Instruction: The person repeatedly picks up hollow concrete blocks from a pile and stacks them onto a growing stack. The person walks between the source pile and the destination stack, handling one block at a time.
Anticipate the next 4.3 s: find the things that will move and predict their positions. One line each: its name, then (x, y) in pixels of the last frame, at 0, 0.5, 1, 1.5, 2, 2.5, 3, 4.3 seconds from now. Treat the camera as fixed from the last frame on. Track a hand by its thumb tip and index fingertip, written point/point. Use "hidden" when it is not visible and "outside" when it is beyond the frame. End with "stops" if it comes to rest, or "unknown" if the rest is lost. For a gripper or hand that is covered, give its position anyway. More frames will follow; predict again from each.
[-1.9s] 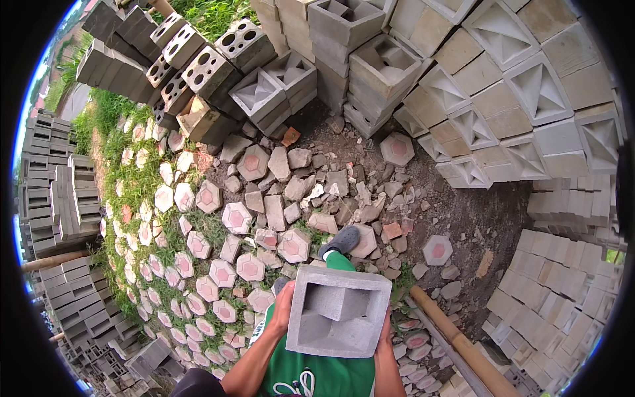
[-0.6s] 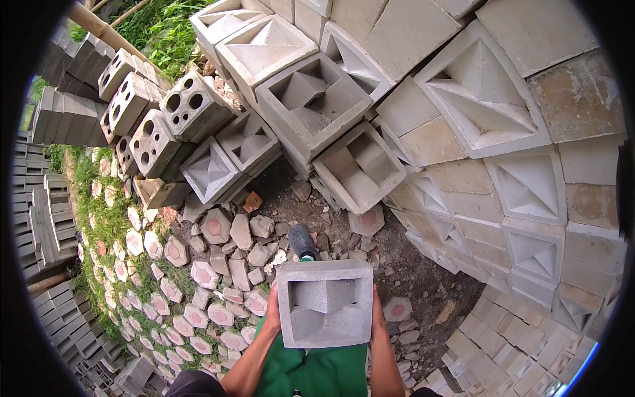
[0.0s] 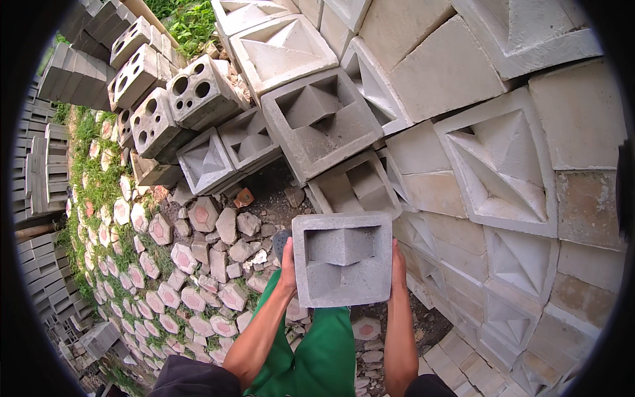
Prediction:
gray concrete block with angled ridge pattern: (343, 259) (372, 219) (370, 212) (377, 193) (389, 172) (380, 174) (371, 188) (282, 265)
left hand: (290, 238)/(312, 232) (299, 237)/(317, 229) (298, 242)/(313, 233) (302, 230)/(319, 220) (312, 204)/(327, 195) (311, 198)/(330, 190) (313, 190)/(333, 182) (240, 312)/(258, 316)
right hand: (395, 240)/(379, 241) (398, 222)/(390, 220) (421, 248)/(397, 243) (415, 248)/(395, 234) (419, 213)/(402, 201) (413, 207)/(399, 196) (405, 202)/(394, 190) (247, 308)/(245, 300)

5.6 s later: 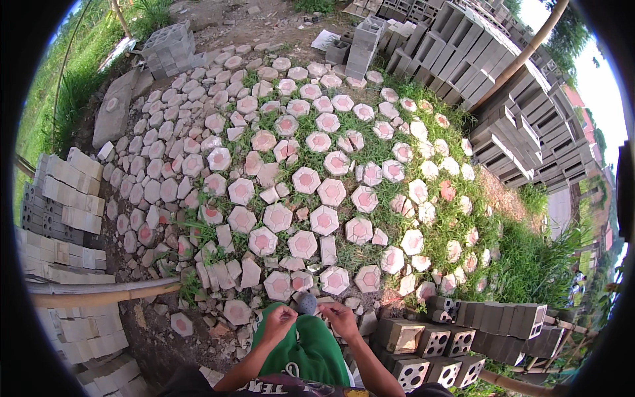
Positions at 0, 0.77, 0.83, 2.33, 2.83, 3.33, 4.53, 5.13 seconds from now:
left hand: (295, 316)/(293, 315) (274, 199)/(268, 205) (270, 182)/(266, 187) (238, 39)/(245, 42) (221, 26)/(221, 27) (213, 28)/(210, 31) (196, 17)/(194, 19) (191, 16)/(189, 18)
right hand: (322, 308)/(321, 306) (295, 202)/(305, 206) (289, 185)/(299, 190) (262, 30)/(265, 36) (236, 21)/(238, 23) (230, 24)/(233, 25) (208, 13)/(211, 14) (196, 11)/(199, 12)

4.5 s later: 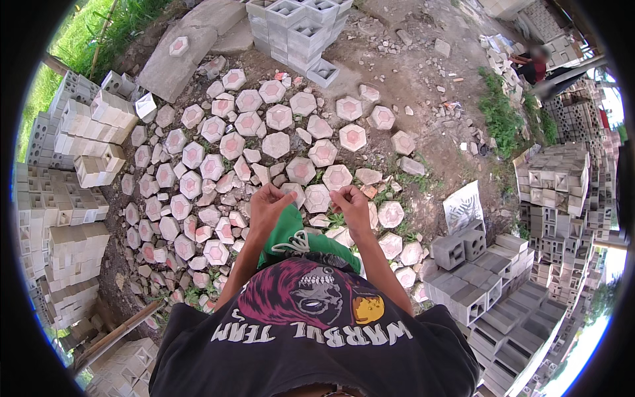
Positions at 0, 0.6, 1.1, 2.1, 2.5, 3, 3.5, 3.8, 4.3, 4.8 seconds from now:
left hand: (293, 195)/(284, 199) (302, 127)/(293, 131) (334, 70)/(324, 78) (339, 17)/(334, 18) (334, 25)/(332, 27) (329, 44)/(326, 46) (325, 72)/(324, 75) (316, 81)/(311, 85) stops
right hand: (333, 193)/(337, 197) (323, 125)/(326, 134) (358, 70)/(359, 82) (366, 17)/(364, 20) (358, 21)/(357, 25) (351, 36)/(350, 40) (339, 62)/(339, 65) (335, 68)/(336, 69) (328, 73)/(331, 71) (329, 74)/(329, 71)

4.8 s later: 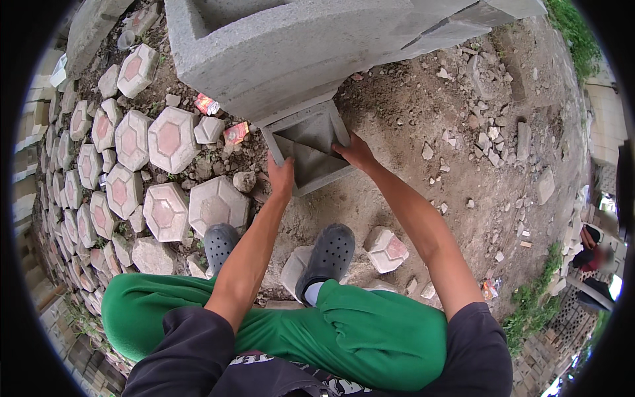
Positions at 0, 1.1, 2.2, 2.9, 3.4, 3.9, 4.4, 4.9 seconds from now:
gray concrete block with triangular facets: (309, 147) (320, 164) (318, 154) (307, 207) outside hidden hidden hidden
left hand: (292, 159)/(282, 148) (293, 161)/(295, 161) (275, 149)/(303, 151) (247, 196)/(272, 193) (110, 357)/(155, 340) unknown
right hand: (335, 147)/(344, 131) (346, 168)/(347, 151) (351, 114)/(336, 131) (360, 169)/(335, 177) (462, 352)/(367, 323) unknown

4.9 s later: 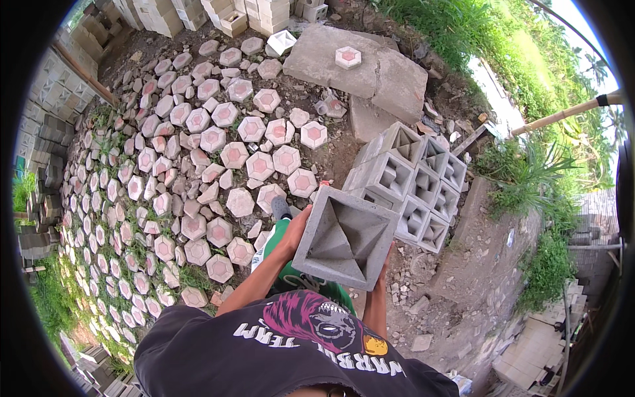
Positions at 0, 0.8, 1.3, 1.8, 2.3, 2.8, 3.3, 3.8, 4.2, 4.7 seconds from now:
gray concrete block with triangular facets: (345, 237) (315, 128) (290, 69) (254, 27) (226, 12) (189, 9) (147, 28) (118, 58) (92, 82) (71, 121)
left hand: (308, 208)/(319, 212) (270, 113)/(281, 125) (247, 66)/(259, 74) (219, 33)/(229, 41) (196, 22)/(206, 28) (165, 23)/(174, 28) (129, 47)/(137, 49) (99, 76)/(108, 76) (78, 101)/(85, 100) (62, 143)/(69, 142)

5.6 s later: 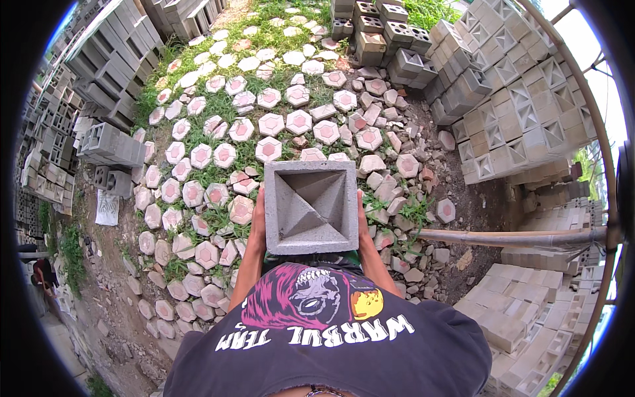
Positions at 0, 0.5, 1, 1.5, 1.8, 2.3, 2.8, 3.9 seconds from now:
gray concrete block with triangular facets: (312, 207) (339, 156) (370, 102) (390, 98) (421, 88) (446, 85) (452, 91) (479, 98)
left hand: (259, 191)/(278, 191) (301, 124)/(313, 136) (355, 61)/(356, 78) (385, 64)/(380, 80) (416, 57)/(411, 72) (436, 54)/(433, 67) (438, 60)/(438, 69) (472, 73)/(468, 80)
right hand: (361, 195)/(339, 201) (384, 160)/(362, 163) (402, 128)/(388, 126) (417, 121)/(405, 120) (443, 113)/(432, 112) (466, 108)/(455, 110) (473, 116)/(463, 120) (491, 120)/(481, 122)

